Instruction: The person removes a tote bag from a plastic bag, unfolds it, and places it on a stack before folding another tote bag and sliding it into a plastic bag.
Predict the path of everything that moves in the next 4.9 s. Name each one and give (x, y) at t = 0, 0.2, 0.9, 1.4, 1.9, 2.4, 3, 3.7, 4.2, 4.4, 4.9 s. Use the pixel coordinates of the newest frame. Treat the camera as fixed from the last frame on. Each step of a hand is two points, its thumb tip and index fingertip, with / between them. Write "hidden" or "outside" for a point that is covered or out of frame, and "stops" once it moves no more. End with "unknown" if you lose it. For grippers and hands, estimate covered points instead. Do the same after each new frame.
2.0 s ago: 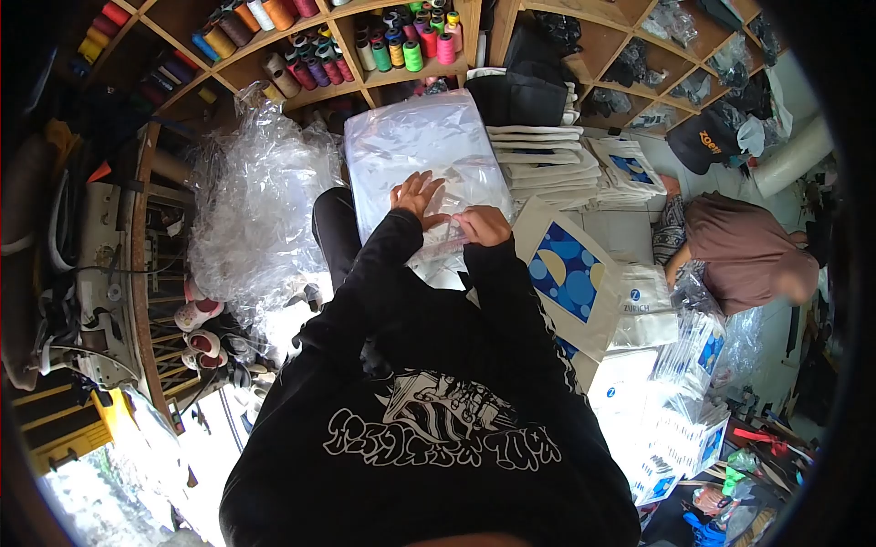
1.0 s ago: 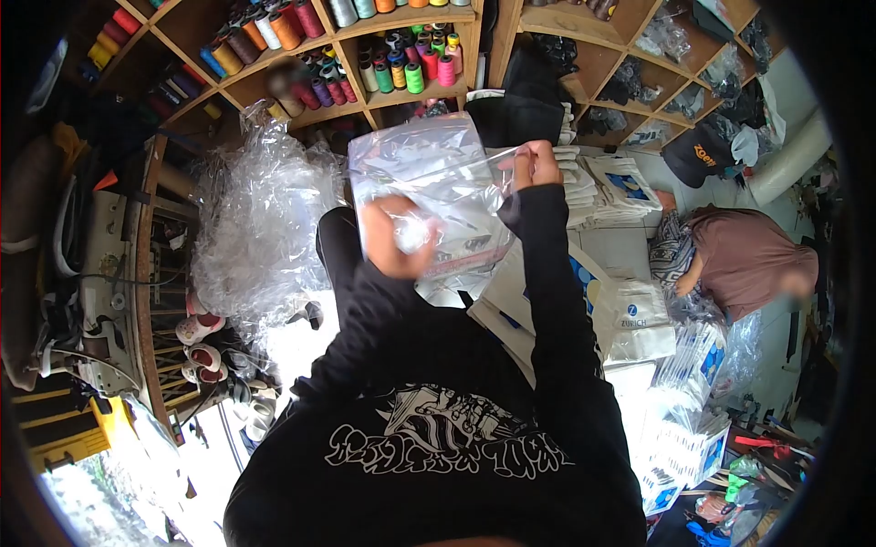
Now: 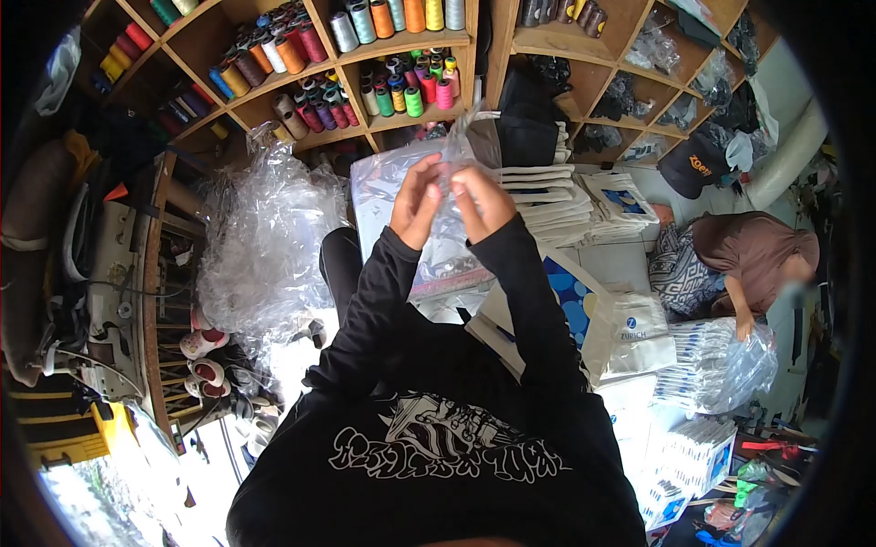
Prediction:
clear plastic bag: (445, 171) (426, 173) (417, 192) (423, 196) (426, 204) (422, 192) (421, 192) (427, 193) (422, 191) (424, 190) (434, 199)
left hand: (436, 188)/(434, 159) (364, 182)/(380, 163) (422, 258)/(411, 229) (425, 228)/(415, 230) (415, 201)/(407, 208) (424, 212)/(414, 217) (410, 217)/(410, 208) (387, 232)/(393, 210) (386, 239)/(394, 219) (399, 232)/(396, 222) (391, 228)/(393, 219)
right hand: (458, 188)/(456, 186) (419, 223)/(418, 217) (440, 249)/(436, 237) (450, 249)/(449, 239) (457, 271)/(457, 263) (427, 223)/(435, 185) (395, 213)/(396, 204) (387, 224)/(385, 186) (388, 215)/(396, 202) (378, 215)/(389, 184) (417, 308)/(410, 284)

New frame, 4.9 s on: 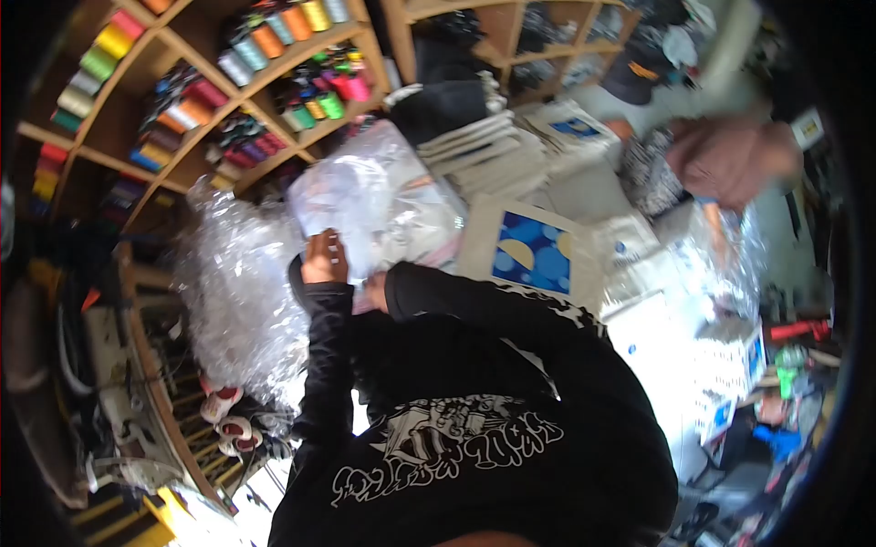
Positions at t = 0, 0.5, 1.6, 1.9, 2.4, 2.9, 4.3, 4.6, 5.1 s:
clear plastic bag: (367, 198) (372, 211) (374, 207) (379, 209) (384, 213) (379, 213) (343, 192) (348, 186) (349, 185)
cream tote bag with blue print: (531, 252) (529, 255) (574, 248) (544, 325) (522, 340) (524, 338) (393, 240) (383, 247) (385, 246)
left hand: (335, 241)/(334, 232) (343, 231)/(343, 227) (348, 232)/(347, 227) (351, 232)/(349, 227) (347, 240)/(345, 234) (353, 238)/(351, 233) (338, 203)/(335, 200) (330, 193)/(324, 194) (337, 194)/(326, 199)
right hand: (387, 309)/(375, 288) (536, 299)/(544, 250) (631, 291)/(632, 282) (577, 337)/(572, 324) (540, 352)/(543, 329) (533, 376)/(537, 329) (434, 258)/(427, 243) (418, 252)/(414, 244) (425, 252)/(423, 242)

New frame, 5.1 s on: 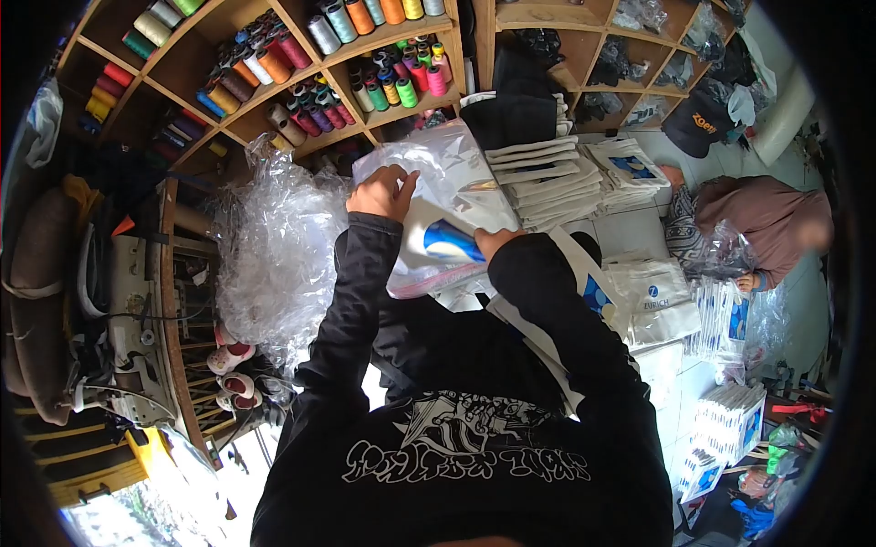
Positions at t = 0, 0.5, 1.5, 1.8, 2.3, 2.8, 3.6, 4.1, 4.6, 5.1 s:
clear plastic bag: (428, 172) (421, 156) (422, 155) (436, 168) (418, 170) (400, 184) (409, 190) (406, 143) (404, 145) (417, 152)
cream tote bag with blue print: (450, 238) (453, 211) (459, 202) (465, 212) (446, 213) (427, 248) (434, 263) (438, 210) (438, 216) (444, 216)
left hand: (415, 178)/(403, 180) (441, 199)/(437, 191) (394, 200)/(386, 183) (434, 263)/(427, 232) (379, 196)/(395, 188) (375, 213)/(387, 202) (381, 236)/(369, 214) (380, 200)/(378, 162) (364, 200)/(377, 162) (363, 200)/(383, 164)
right hand: (488, 252)/(486, 242) (471, 241)/(485, 226) (474, 223)/(489, 206) (476, 229)/(492, 215) (460, 240)/(476, 221) (443, 268)/(463, 244) (485, 232)/(470, 217) (479, 164)/(477, 146) (492, 180)/(487, 150) (501, 188)/(496, 168)

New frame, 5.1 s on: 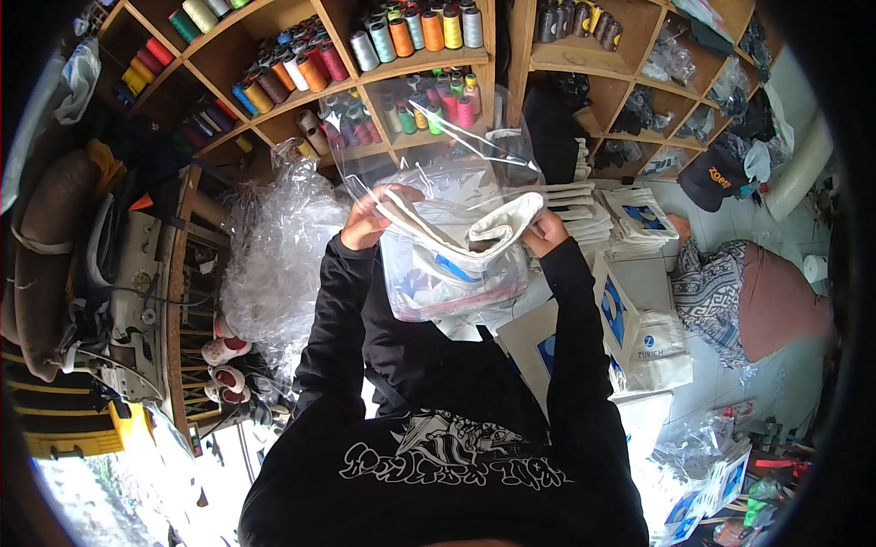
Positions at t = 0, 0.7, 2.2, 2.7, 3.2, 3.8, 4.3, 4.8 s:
clear plastic bag: (441, 185) (450, 186) (461, 204) (459, 203) (458, 206) (454, 206) stops
cream tote bag with blue print: (612, 310) (612, 310) (624, 306) (615, 272) (656, 291) (557, 359) (551, 363) (549, 368)
left hand: (385, 224)/(407, 192) (401, 233)/(397, 213) (412, 244)/(407, 213) (411, 246)/(405, 213) (409, 243)/(402, 213) (405, 241)/(399, 215) (399, 242)/(396, 217) (397, 242)/(393, 220)
right hand: (515, 228)/(513, 208) (519, 236)/(518, 216) (577, 290)/(598, 286) (595, 288)/(613, 284) (691, 288)/(695, 279) (496, 396)/(505, 371) (507, 378)/(515, 362) (519, 365)/(533, 335)

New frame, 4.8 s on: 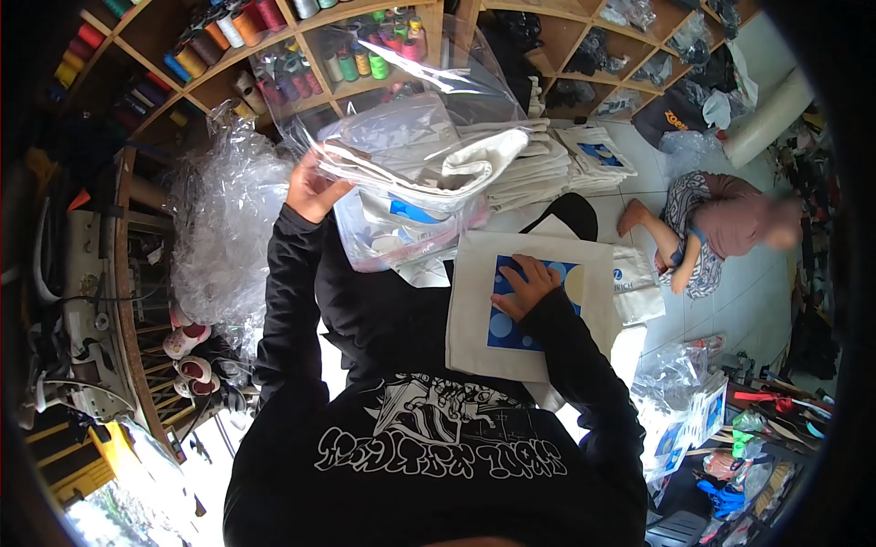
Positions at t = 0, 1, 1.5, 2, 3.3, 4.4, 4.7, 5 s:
clear plastic bag: (404, 137) (399, 127) (406, 129) (415, 134) (374, 114) (381, 167) (379, 164) (388, 170)
cream tote bag with blue print: (418, 189) (417, 185) (418, 187) (416, 188) (375, 107) (382, 159) (378, 157) (385, 162)
left hand: (350, 181)/(344, 158) (350, 183)/(343, 151) (344, 179)/(336, 170) (340, 179)/(333, 172) (306, 144)/(287, 117) (288, 159)/(287, 152) (274, 157)/(274, 153) (287, 175)/(285, 167)
right hand: (497, 304)/(507, 271) (482, 166)/(479, 143) (490, 169)/(485, 153) (484, 180)/(483, 166) (454, 115)/(462, 77) (468, 135)/(464, 127) (466, 137)/(467, 131) (469, 138)/(475, 135)

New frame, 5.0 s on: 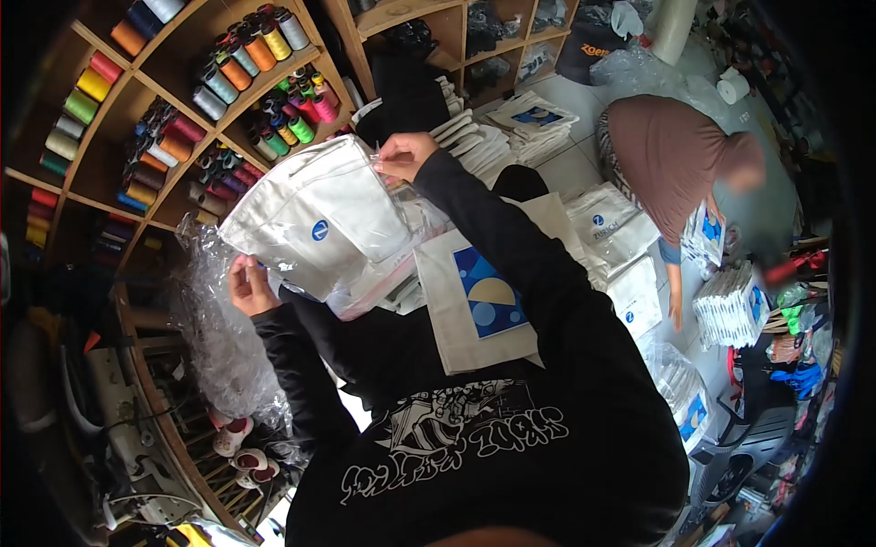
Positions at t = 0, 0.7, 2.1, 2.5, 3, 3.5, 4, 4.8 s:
clear plastic bag: (322, 226) (290, 235) (318, 203) (334, 210) (342, 209) stops
cream tote bag with blue print: (322, 219) (297, 227) (308, 183) (327, 196) stops
left hand: (246, 263)/(243, 257) (193, 248)/(192, 243) (265, 249)/(263, 246) (319, 248)/(310, 230) (368, 245)/(357, 227) (415, 238)/(414, 227) stops
right hand: (374, 168)/(380, 162) (363, 167)/(371, 156) (398, 184)/(399, 184) (377, 203)/(362, 192) (413, 187)/(410, 184) (425, 230)/(425, 226) (426, 230)/(426, 230) (417, 223)/(420, 226)

